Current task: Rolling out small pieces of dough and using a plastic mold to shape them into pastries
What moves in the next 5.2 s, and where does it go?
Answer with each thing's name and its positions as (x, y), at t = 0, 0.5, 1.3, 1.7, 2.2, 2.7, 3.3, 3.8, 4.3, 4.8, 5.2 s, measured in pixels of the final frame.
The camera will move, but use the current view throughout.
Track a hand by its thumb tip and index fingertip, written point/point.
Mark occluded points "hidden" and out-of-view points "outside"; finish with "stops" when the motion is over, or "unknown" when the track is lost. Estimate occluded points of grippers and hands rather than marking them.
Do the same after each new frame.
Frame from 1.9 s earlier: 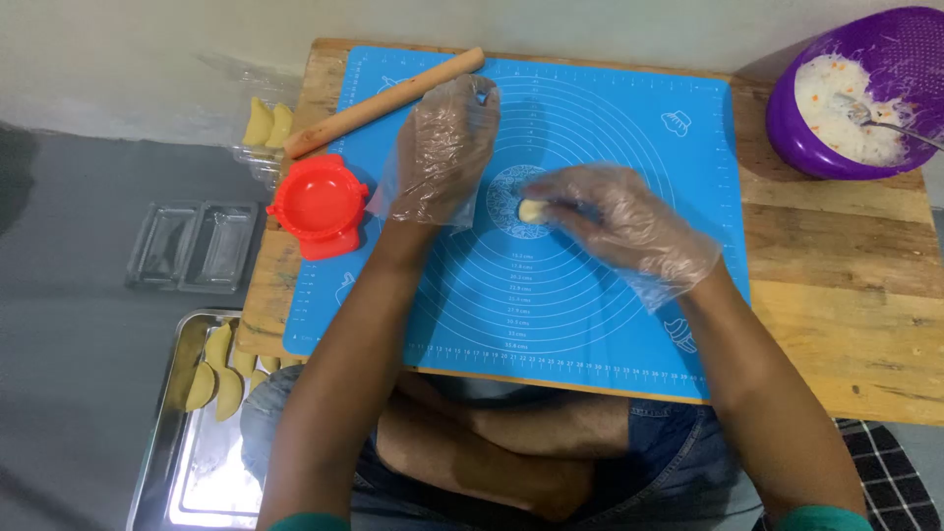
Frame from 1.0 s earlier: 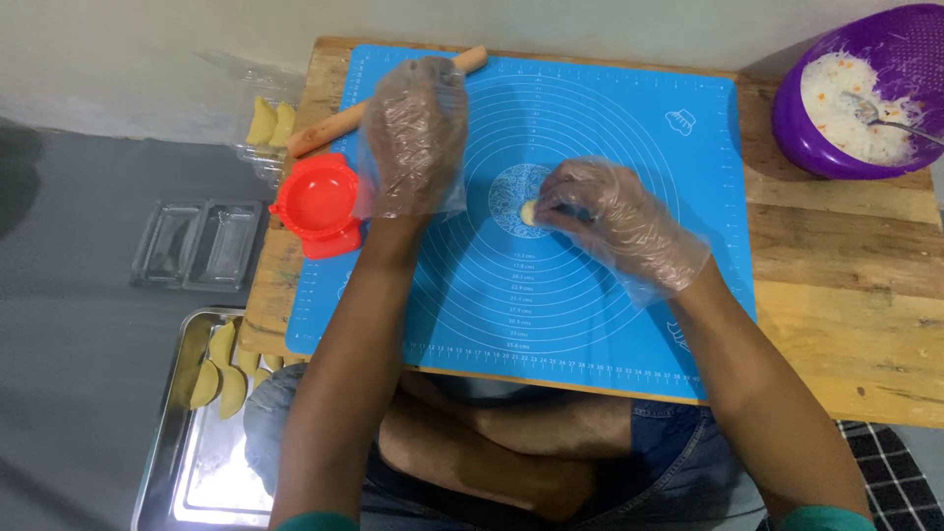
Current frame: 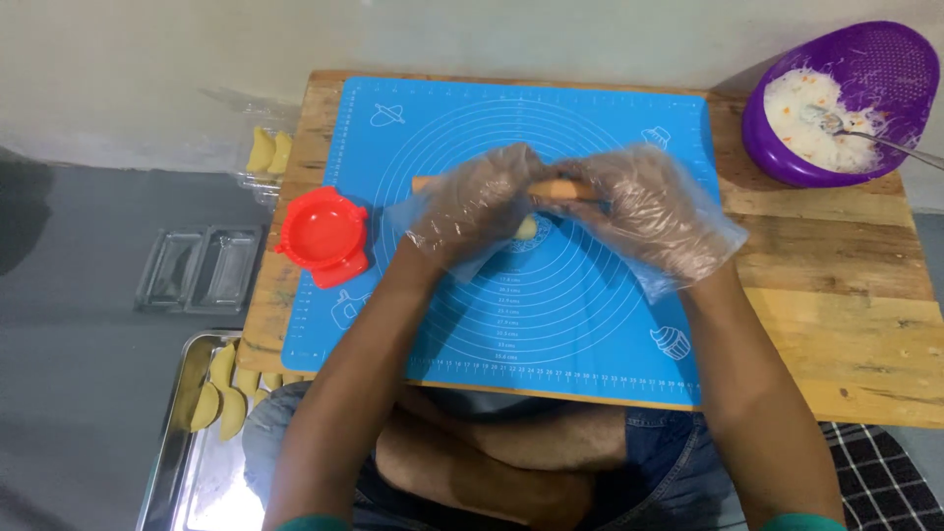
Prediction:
wooden rolling pin: (519, 189) (516, 220) (516, 225) (517, 237) (520, 263) (524, 280) (518, 228) (516, 205) (515, 263) (528, 282) (540, 282)
pale piece of dough: (525, 227) (525, 227) (525, 227) (525, 227) (525, 227) (525, 227) (521, 220) (515, 198) (513, 247) (517, 269) (522, 256)
left hand: (534, 182)/(520, 185) (533, 170)/(508, 157) (518, 196)/(503, 128) (523, 180)/(500, 125) (526, 216)/(500, 166) (521, 241)/(491, 192) (521, 174)/(489, 124) (509, 137)/(474, 100) (519, 206)/(492, 172) (518, 273)/(526, 245) (514, 279)/(517, 257)
right hand: (557, 198)/(554, 175) (548, 229)/(552, 214) (539, 189)/(537, 155) (545, 207)/(542, 164) (544, 246)/(543, 201) (539, 277)/(542, 226) (535, 179)/(546, 126) (533, 149)/(543, 107) (523, 240)/(533, 198) (544, 272)/(540, 228) (563, 270)/(562, 263)

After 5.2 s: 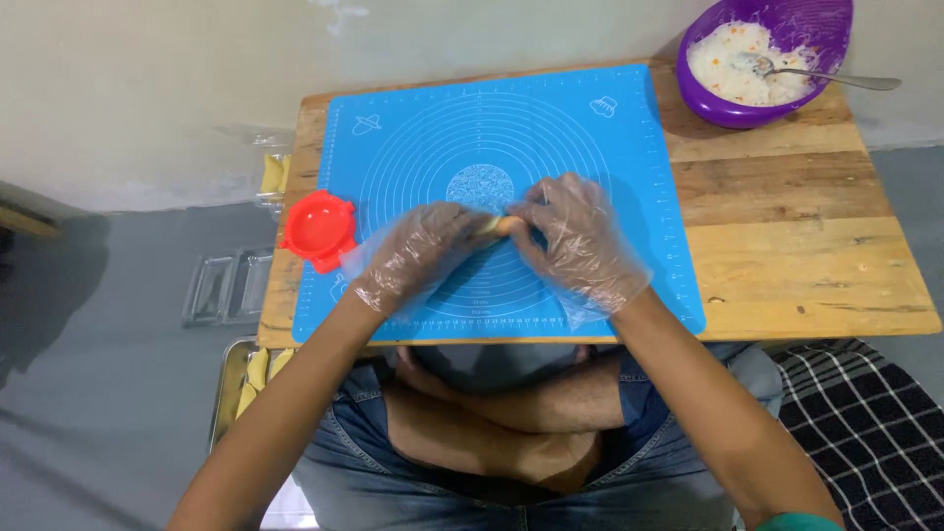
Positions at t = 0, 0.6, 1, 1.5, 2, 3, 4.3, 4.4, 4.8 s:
wooden rolling pin: (484, 230) (490, 248) (486, 257) (482, 218) (486, 223) (484, 252) (484, 196) (484, 191) (472, 175)
pale piece of dough: (491, 226) (472, 196) (489, 220) stops
left hand: (481, 243)/(480, 223) (472, 172)/(469, 177) (458, 222)/(467, 211) (488, 146)/(470, 149) (482, 165)/(463, 129) (483, 219)/(460, 177) (458, 88)/(425, 54) (446, 102)/(448, 78) (484, 155)/(462, 187)
right hand: (510, 222)/(511, 218) (527, 227)/(523, 221) (520, 247)/(520, 226) (513, 223)/(510, 218) (516, 229)/(500, 207) (526, 267)/(490, 262) (491, 139)/(497, 106) (494, 130)/(501, 100) (488, 106)/(515, 137)

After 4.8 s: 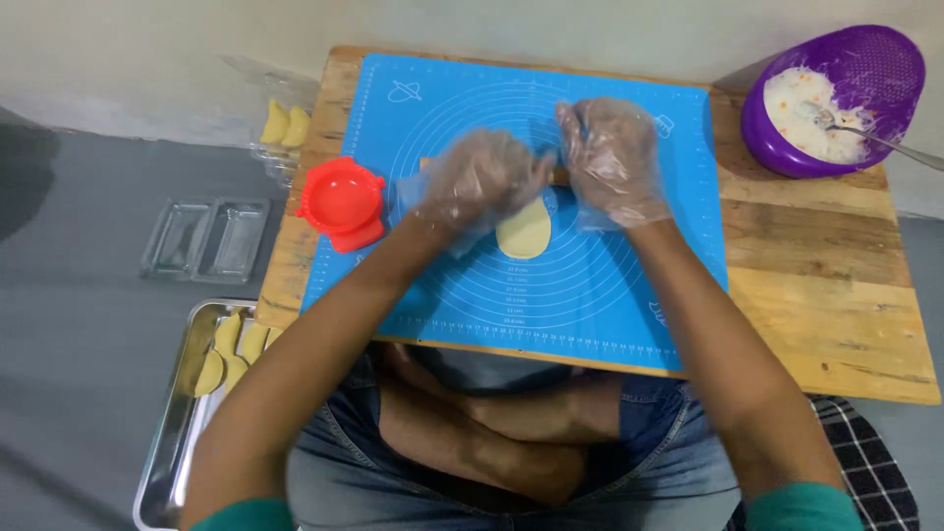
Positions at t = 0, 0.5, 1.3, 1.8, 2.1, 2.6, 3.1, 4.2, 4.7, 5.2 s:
wooden rolling pin: (527, 173) (527, 159) (537, 160) (537, 160) (535, 165) (535, 202) (519, 215) (522, 258) (528, 275) (518, 248)
pale piece of dough: (522, 226) (526, 232) (542, 224) (517, 219) stops
left hand: (548, 155)/(516, 184) (531, 221)/(536, 218) (564, 212)/(558, 197) (518, 194)/(511, 190) (487, 176)/(487, 158) (456, 207)/(453, 208) (516, 150)/(499, 115) (519, 216)/(499, 158) (525, 245)/(496, 194) (513, 202)/(478, 163)
right hand: (562, 102)/(580, 141) (576, 171)/(567, 159) (572, 217)/(542, 193) (541, 212)/(552, 196) (584, 179)/(581, 147) (594, 210)/(583, 199) (540, 182)/(537, 150) (537, 270)/(529, 214) (538, 312)/(529, 253) (545, 231)/(547, 193)

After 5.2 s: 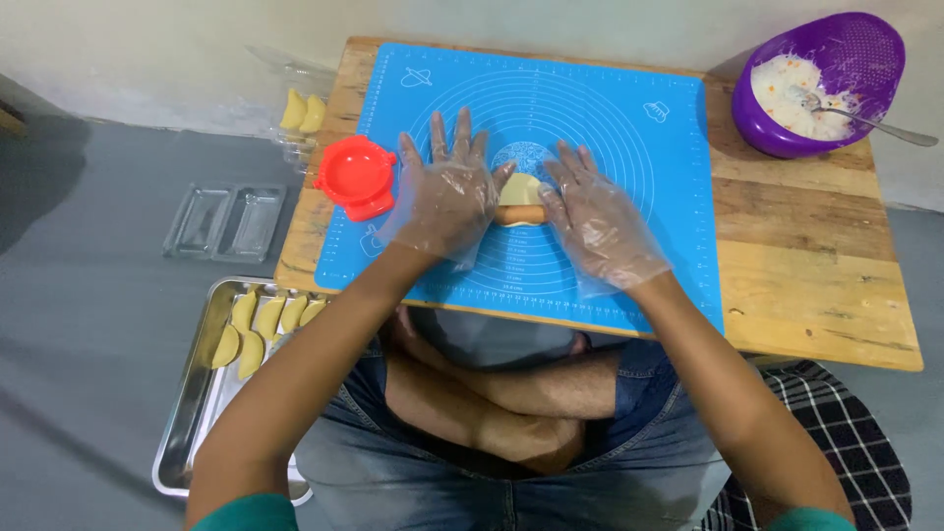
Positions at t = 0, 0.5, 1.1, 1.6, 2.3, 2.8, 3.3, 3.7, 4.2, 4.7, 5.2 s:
wooden rolling pin: (516, 214) (519, 242) (518, 200) (517, 179) (519, 148) (529, 120) (545, 131) (545, 131) (545, 131) (540, 145) (541, 174)
pale piece of dough: (519, 201) (519, 201) (519, 201) (519, 201) (519, 201) (521, 197) (528, 202) (539, 174) (529, 191) stops
left hand: (512, 170)/(480, 137) (504, 213)/(482, 177) (514, 165)/(487, 132) (518, 130)/(495, 92) (512, 49)/(491, 69) (517, 170)/(493, 159) (541, 175)/(534, 168) (543, 199)/(522, 183) (495, 178)/(490, 174) (480, 161)/(476, 154) (515, 162)/(509, 152)
right hand: (541, 197)/(544, 165) (547, 259)/(546, 235) (542, 188)/(554, 147) (535, 141)/(561, 95) (546, 73)/(562, 78) (566, 126)/(550, 121) (540, 184)/(534, 166) (546, 151)/(549, 147) (565, 176)/(576, 173) (576, 152)/(564, 145) (559, 179)/(570, 162)

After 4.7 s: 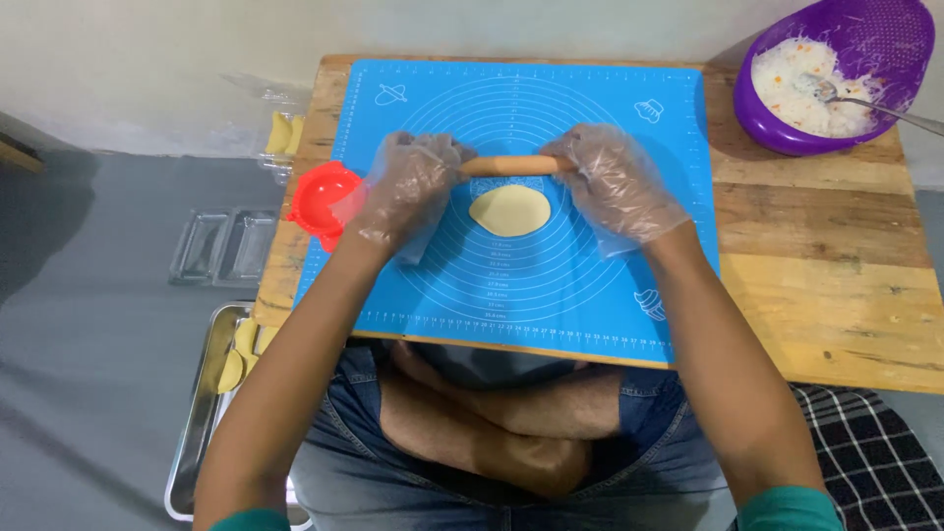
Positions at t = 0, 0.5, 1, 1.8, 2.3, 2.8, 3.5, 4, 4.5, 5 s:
wooden rolling pin: (509, 165) (502, 204) (504, 208) (498, 242) (500, 259) (500, 277) (505, 223) (505, 193) (506, 168) (502, 152)
left hand: (461, 176)/(457, 169) (490, 180)/(486, 168) (500, 148)/(478, 112) (504, 200)/(486, 148) (501, 223)/(481, 171) (488, 261)/(468, 222) (491, 184)/(466, 140) (494, 146)/(461, 108) (492, 101)/(465, 71) (491, 51)/(471, 45)
right hand: (555, 166)/(542, 159) (533, 201)/(545, 180) (519, 173)/(520, 136) (533, 228)/(524, 177) (535, 259)/(524, 200) (541, 281)/(535, 258) (530, 199)/(552, 152) (526, 148)/(551, 99) (519, 105)/(531, 61) (526, 71)/(535, 60)

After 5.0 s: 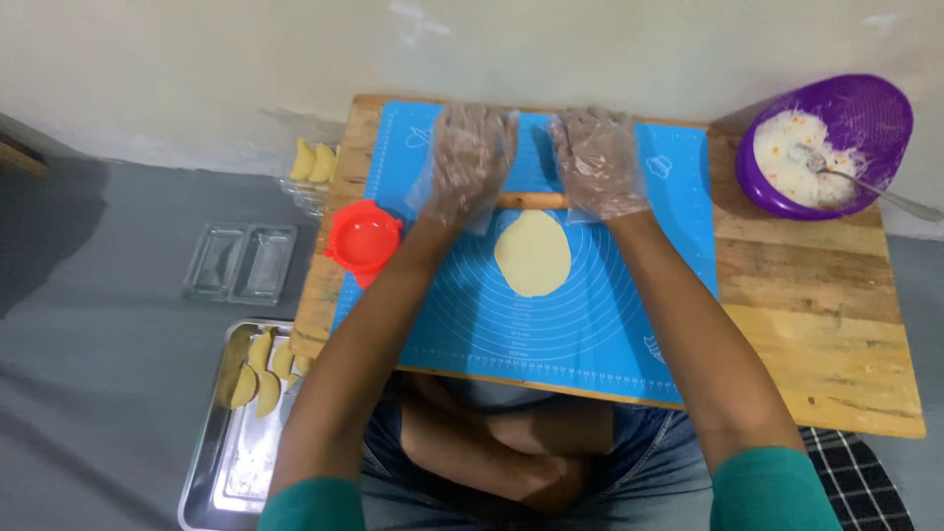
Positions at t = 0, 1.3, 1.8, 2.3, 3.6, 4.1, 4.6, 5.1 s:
wooden rolling pin: (527, 201) (530, 202) (530, 202) (530, 202) (527, 197) (533, 240) (532, 247) (530, 263)
pale piece of dough: (533, 252) (554, 263) (565, 259) (530, 260) (529, 248) stops
left hand: (522, 113)/(504, 107) (551, 276)/(531, 249) (566, 275)/(547, 239) (501, 248)/(504, 238) (513, 254)/(510, 228) (528, 175)/(515, 156) (526, 183)/(507, 153) (529, 214)/(510, 171)
right hand: (548, 125)/(557, 115) (554, 245)/(544, 249) (567, 230)/(562, 226) (538, 265)/(535, 246) (563, 212)/(554, 186) (567, 247)/(545, 230) (546, 213)/(549, 202) (539, 243)/(541, 200)

